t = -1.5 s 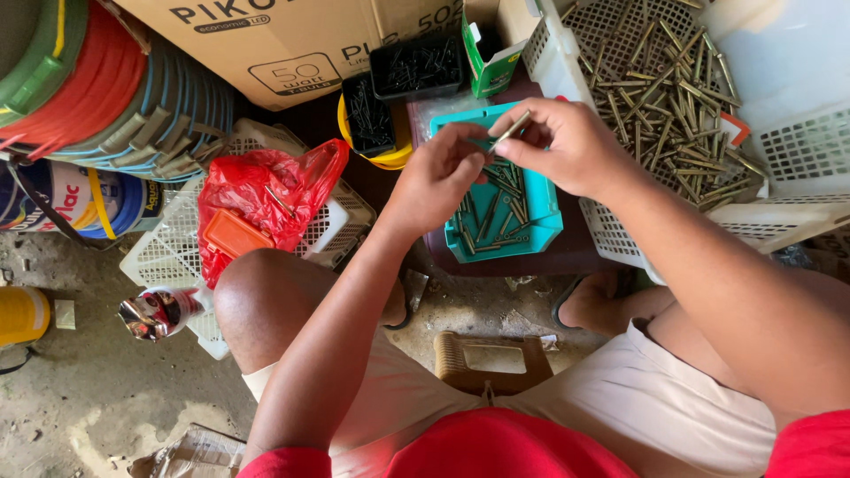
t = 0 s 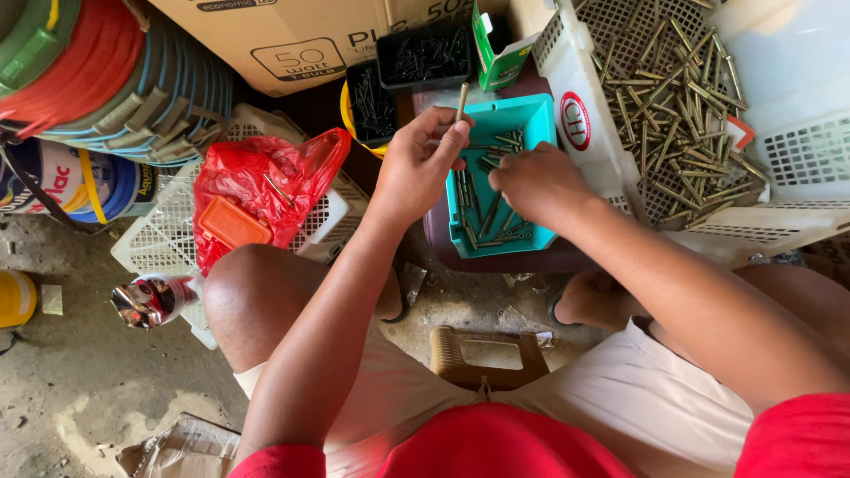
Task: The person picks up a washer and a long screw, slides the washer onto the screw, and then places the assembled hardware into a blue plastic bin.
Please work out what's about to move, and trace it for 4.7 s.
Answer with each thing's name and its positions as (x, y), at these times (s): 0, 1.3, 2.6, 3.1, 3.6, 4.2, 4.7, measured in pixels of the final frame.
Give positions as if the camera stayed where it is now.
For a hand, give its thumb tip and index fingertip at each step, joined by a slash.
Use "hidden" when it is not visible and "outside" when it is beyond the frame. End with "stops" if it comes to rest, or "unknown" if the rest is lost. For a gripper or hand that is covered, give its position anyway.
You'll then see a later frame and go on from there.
long brass screw: (461, 106) (490, 134) (502, 149) (493, 167) (474, 159) (453, 140) (467, 135)
brass anchor sleeve: hidden (501, 127) (535, 116) (502, 146) (478, 145) (456, 129) (471, 126)
left hand: (463, 126)/(473, 124) (478, 165)/(489, 133) (491, 178)/(500, 152) (485, 190)/(492, 140) (472, 173)/(484, 162) (451, 155)/(462, 146) (463, 151)/(473, 141)
right hand: (504, 186)/(501, 185) (503, 131)/(505, 116) (536, 122)/(539, 113) (504, 160)/(503, 147) (504, 156)/(503, 157) (507, 200)/(518, 211) (503, 209)/(506, 214)

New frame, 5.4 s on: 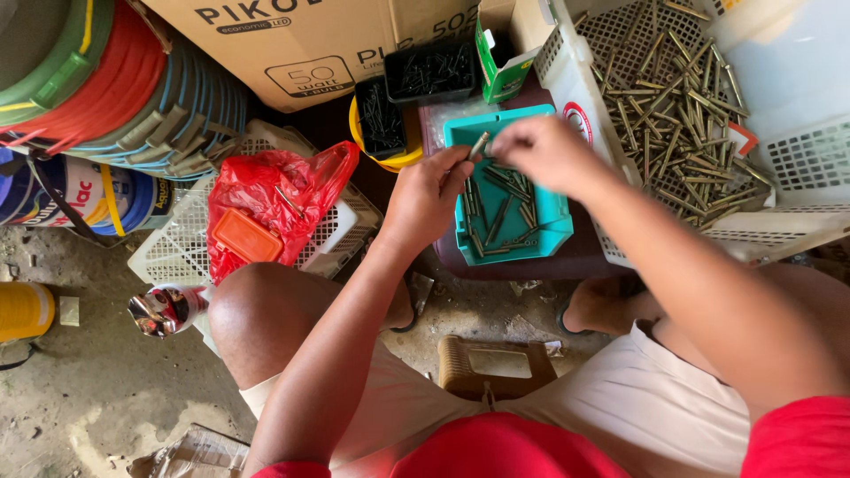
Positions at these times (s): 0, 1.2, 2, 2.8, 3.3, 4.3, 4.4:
long brass screw: (474, 154) (475, 152) (477, 155) (477, 154) (486, 161) (490, 165) (491, 166)
brass anchor sleeve: (478, 146) (480, 147) (482, 149) (482, 150) (491, 158) (496, 163) (497, 163)
left hand: (469, 162)/(475, 149) (472, 163)/(476, 152) (471, 164)/(473, 152) (470, 164)/(472, 150) (474, 171)/(481, 156) (476, 174)/(481, 163) (478, 175)/(483, 166)
right hand: (497, 152)/(494, 150) (496, 201)/(512, 214) (506, 230)/(515, 241) (512, 159)/(509, 124) (511, 158)/(506, 132) (511, 151)/(522, 156) (514, 140)/(530, 164)

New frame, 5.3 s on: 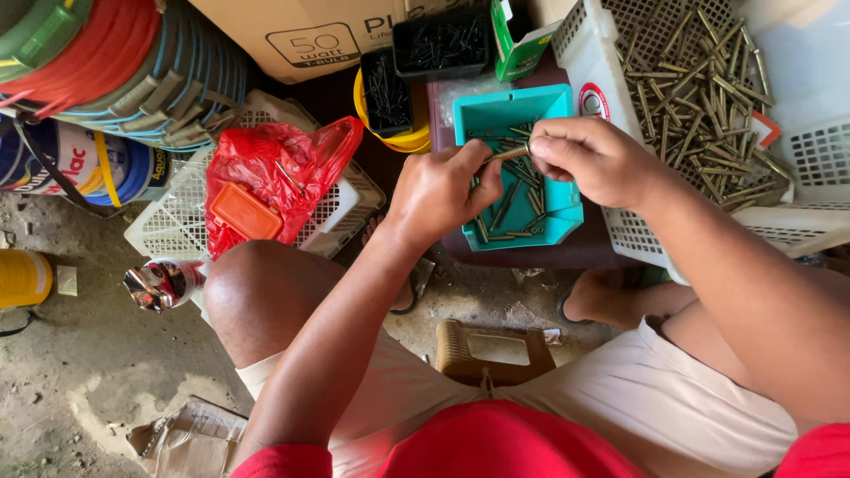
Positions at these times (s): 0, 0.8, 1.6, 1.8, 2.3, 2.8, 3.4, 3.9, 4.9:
long brass screw: (507, 154) (491, 122) (488, 122) (487, 121) (487, 120) (487, 119) (477, 119) (451, 106) (462, 102)
brass anchor sleeve: (513, 153) (495, 120) (492, 119) (492, 118) (491, 117) (491, 117) (481, 116) (455, 103) (466, 100)
left hand: (497, 164)/(484, 166) (467, 129)/(477, 155) (464, 124)/(473, 158) (463, 125)/(470, 155) (461, 125)/(471, 154) (462, 124)/(473, 154) (452, 123)/(463, 155) (427, 108)/(441, 141) (435, 109)/(448, 141)
right hand: (534, 137)/(547, 174) (578, 150)/(581, 147) (573, 160)/(592, 173) (573, 159)/(592, 173) (570, 160)/(592, 173) (568, 163)/(592, 174) (507, 186)/(508, 189) (496, 155)/(500, 158) (473, 123)/(476, 131)

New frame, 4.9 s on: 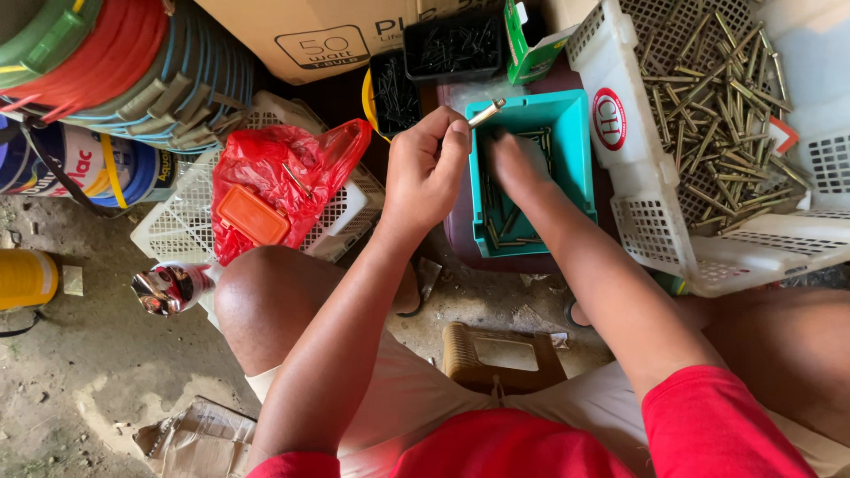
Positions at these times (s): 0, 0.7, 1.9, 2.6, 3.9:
long brass screw: (482, 116) (487, 120) (491, 120) (508, 122) (567, 146)
brass anchor sleeve: (486, 113) (491, 117) (495, 117) (512, 119) (573, 145)
small metal washer: hidden hidden hidden (534, 120) (593, 141)
left hand: (455, 123)/(466, 154) (462, 126)/(471, 156) (464, 126)/(476, 154) (487, 127)/(477, 158) (538, 144)/(510, 160)
right hand: (485, 128)/(486, 135) (491, 143)/(495, 150) (489, 146)/(492, 152) (532, 128)/(540, 119) (602, 145)/(599, 134)

